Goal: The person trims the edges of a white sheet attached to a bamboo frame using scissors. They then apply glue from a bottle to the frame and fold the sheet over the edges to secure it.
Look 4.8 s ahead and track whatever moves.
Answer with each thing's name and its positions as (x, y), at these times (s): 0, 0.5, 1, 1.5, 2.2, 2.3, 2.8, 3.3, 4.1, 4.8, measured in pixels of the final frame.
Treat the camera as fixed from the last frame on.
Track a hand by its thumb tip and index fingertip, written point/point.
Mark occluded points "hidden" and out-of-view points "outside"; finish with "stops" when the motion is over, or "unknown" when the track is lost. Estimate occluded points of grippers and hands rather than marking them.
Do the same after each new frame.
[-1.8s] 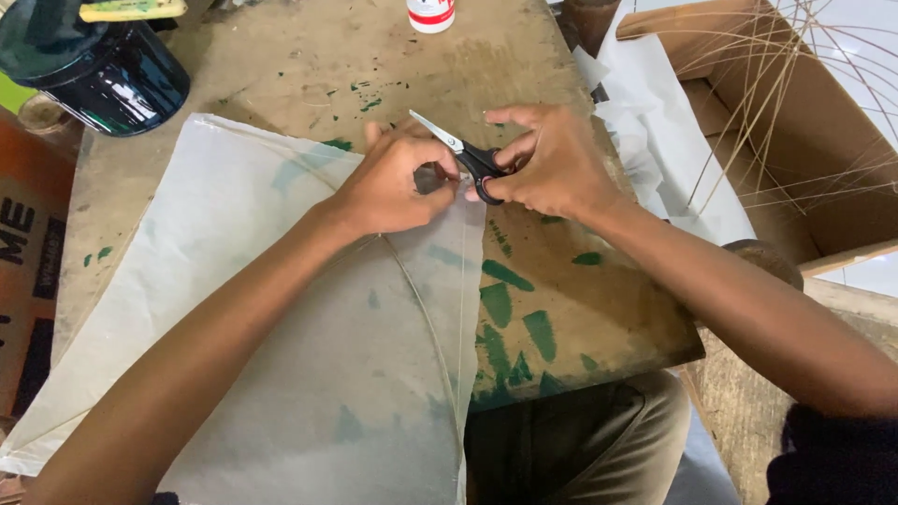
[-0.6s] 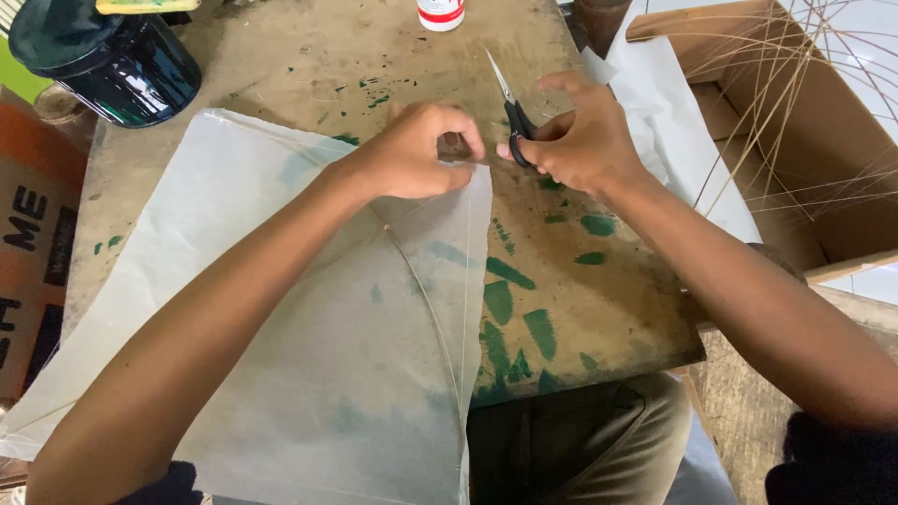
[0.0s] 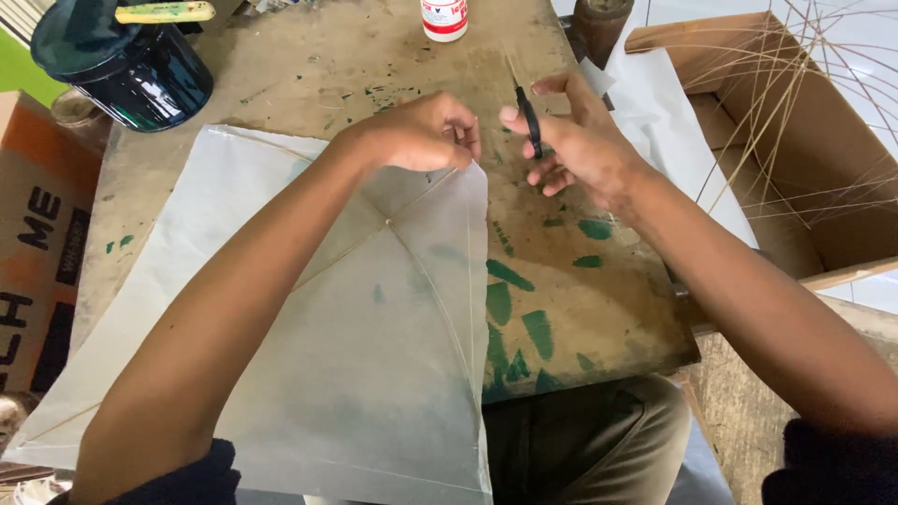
white paper kite with bamboo frame: (309, 316) (330, 275) (341, 240) (348, 230) (346, 232) (348, 233) (343, 232) (344, 238) (348, 243) (350, 246)
black-handled scissors: (526, 109) (524, 107) (514, 132) (498, 146) (506, 135) (502, 142) (496, 149) (494, 149) (494, 144) (494, 140)
left hand: (461, 160)/(473, 165) (467, 124)/(478, 114) (439, 54)/(449, 41) (438, 45)/(447, 28) (436, 46)/(443, 31) (438, 46)/(444, 31) (434, 46)/(443, 33) (433, 49)/(443, 39) (441, 56)/(449, 44) (447, 58)/(451, 41)
right hand: (503, 112)/(530, 90) (500, 116)/(534, 88) (499, 144)/(516, 120) (483, 164)/(508, 133) (493, 151)/(515, 128) (488, 159)/(512, 135) (487, 172)/(513, 137) (484, 171)/(514, 139) (483, 168)/(514, 140) (482, 162)/(517, 138)

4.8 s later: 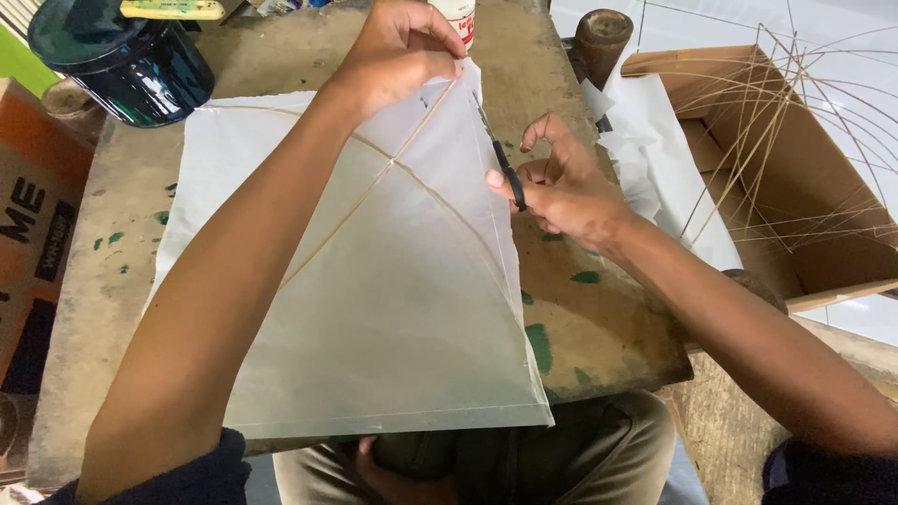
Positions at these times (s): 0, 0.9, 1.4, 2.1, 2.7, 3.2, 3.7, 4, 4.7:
white paper kite with bamboo frame: (351, 252) (350, 257) (347, 261) (346, 267) (336, 272) (327, 265) (313, 277) (297, 276) (293, 285)
black-handled scissors: (501, 154) (504, 148) (505, 147) (506, 147) (560, 101) (536, 162) (538, 169) (534, 188) (534, 188)
left hand: (457, 72)/(462, 56) (466, 85)/(471, 64) (467, 87)/(474, 67) (470, 99)/(479, 65) (474, 113)/(484, 82) (452, 103)/(467, 92) (397, 105)/(406, 106) (347, 91)/(367, 99) (341, 92)/(344, 77)
right hand: (489, 175)/(523, 154) (491, 164)/(529, 150) (493, 164)/(533, 149) (493, 165)/(533, 146) (542, 99)/(584, 99) (512, 192)/(554, 152) (524, 193)/(543, 156) (508, 133)/(541, 97) (433, 32)/outside

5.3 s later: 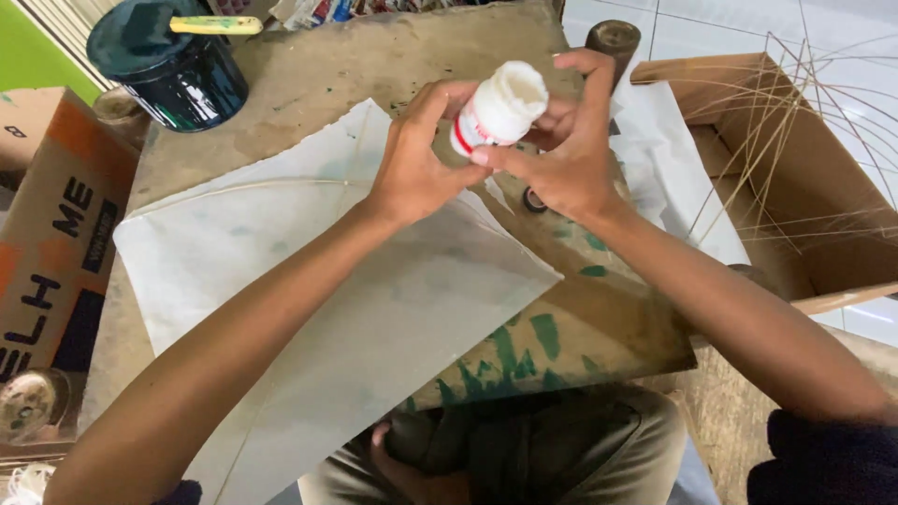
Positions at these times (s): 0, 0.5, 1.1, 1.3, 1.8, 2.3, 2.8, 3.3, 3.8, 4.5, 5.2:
black-handled scissors: (536, 196) (536, 196) (536, 196) (536, 196) (565, 186) (557, 167) (553, 137) (511, 77) (497, 45) stops
white glue bottle with red label: (497, 112) (509, 103) (454, 95) (454, 95) (454, 95) (454, 95) (454, 95) (454, 95) (454, 95) (469, 90) (474, 111)
left hand: (494, 158)/(482, 94) (447, 181)/(457, 185) (469, 171)/(476, 177) (483, 155)/(501, 179) (580, 218)/(579, 204) (565, 186)/(579, 184) (555, 153)/(551, 158) (512, 155)/(526, 153) (454, 145)/(458, 145) (426, 157)/(438, 152) (461, 153)/(449, 92)
right hand: (476, 155)/(549, 71) (487, 133)/(553, 54) (511, 165)/(519, 96) (504, 176)/(531, 110) (668, 219)/(673, 160) (663, 243)/(665, 173) (651, 191)/(654, 124) (532, 84)/(545, 40) (506, 70)/(512, 18) (460, 120)/(498, 40) (481, 145)/(527, 81)

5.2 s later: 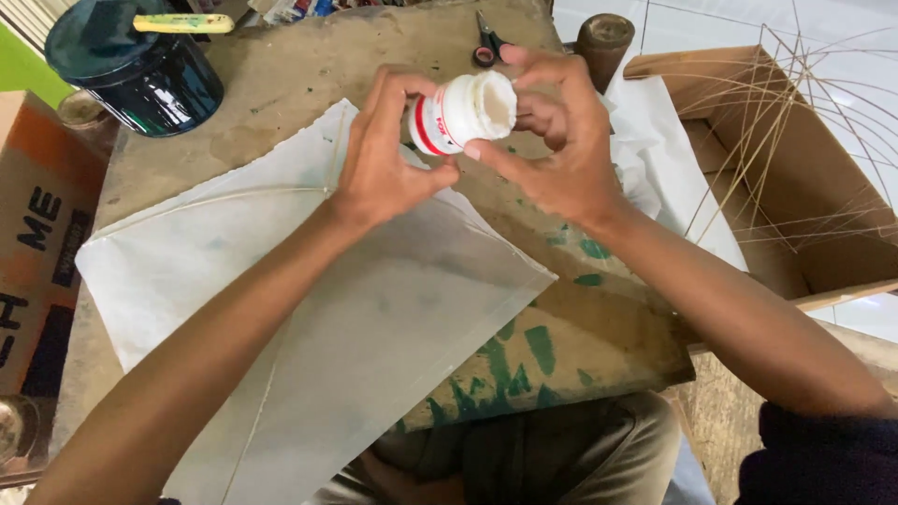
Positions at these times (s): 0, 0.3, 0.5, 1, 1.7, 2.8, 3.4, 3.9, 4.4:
white paper kite with bamboo frame: (299, 292) (299, 292) (299, 292) (299, 292) (299, 292) (278, 331) (258, 345) (400, 286) (411, 270)
white glue bottle with red label: (460, 115) (464, 112) (477, 117) (497, 119) (428, 91) (385, 71) stops
left hand: (448, 159)/(433, 95) (459, 144)/(447, 83) (478, 147)/(464, 89) (477, 144)/(483, 98) (420, 132)/(413, 58) (387, 242)/(392, 228) (358, 274)/(367, 272) (486, 216)/(497, 238) (490, 216)/(502, 220)
right hand: (468, 153)/(516, 84) (469, 141)/(493, 127) (464, 152)/(474, 120) (470, 152)/(480, 116) (502, 150)/(514, 94) (466, 205)/(459, 131) (428, 261)/(443, 177) (538, 156)/(573, 99) (581, 104)/(585, 89)

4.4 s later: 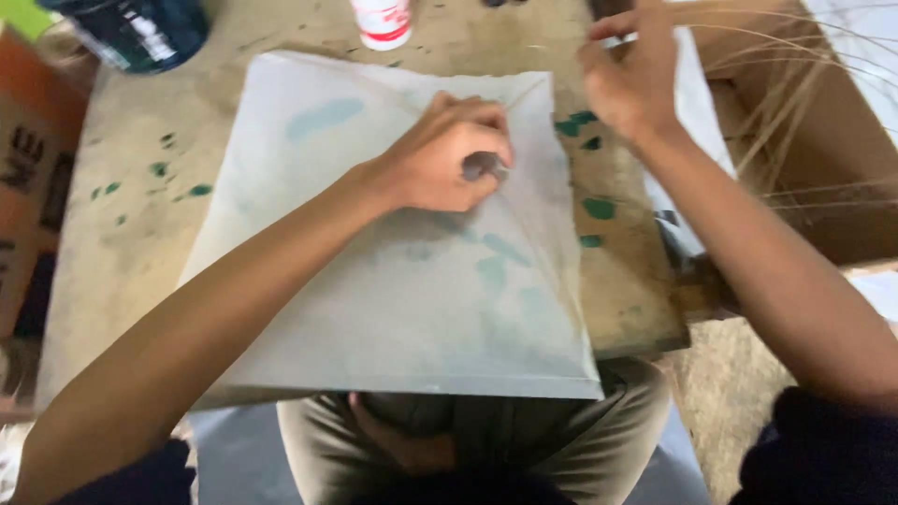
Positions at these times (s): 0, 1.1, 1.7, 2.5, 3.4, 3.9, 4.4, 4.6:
white paper kite with bamboo frame: (400, 224) (394, 217) (385, 218) (383, 213) (379, 214) stops
left hand: (486, 171)/(498, 175) (460, 107)/(485, 94) (471, 110)/(504, 93) (479, 120)/(498, 94) stops
right hand: (593, 50)/(599, 32) (526, 37)/outside (551, 89)/(515, 61) (537, 79)/(508, 72) (531, 80)/(507, 72) (532, 80)/(506, 70) (535, 85)/(508, 78) (544, 95)/(510, 85)

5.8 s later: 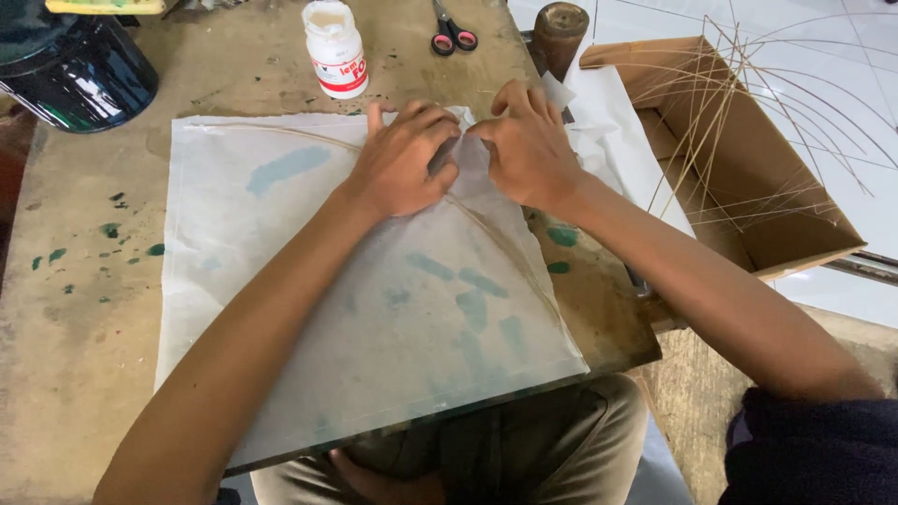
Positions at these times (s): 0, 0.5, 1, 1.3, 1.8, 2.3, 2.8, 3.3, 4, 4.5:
white glue bottle with red label: (337, 52) (337, 52) (337, 52) (337, 52) (337, 52) (337, 52) (337, 52) (337, 52) (339, 48) (408, 45)
left hand: (449, 163)/(452, 144) (446, 161)/(447, 146) (471, 175)/(460, 152) (474, 175)/(464, 148) (474, 177)/(462, 148) (473, 178)/(463, 147) (471, 168)/(461, 145) (421, 124)/(436, 97) (380, 92)/(301, 34) (410, 89)/(397, 11)
right hand: (493, 136)/(467, 133) (493, 125)/(464, 109) (532, 167)/(493, 163) (524, 168)/(489, 160) (523, 169)/(474, 146) (540, 188)/(498, 175) (548, 171)/(514, 160) (514, 101)/(475, 64) (521, 93)/(503, 56) (467, 113)/(473, 68)

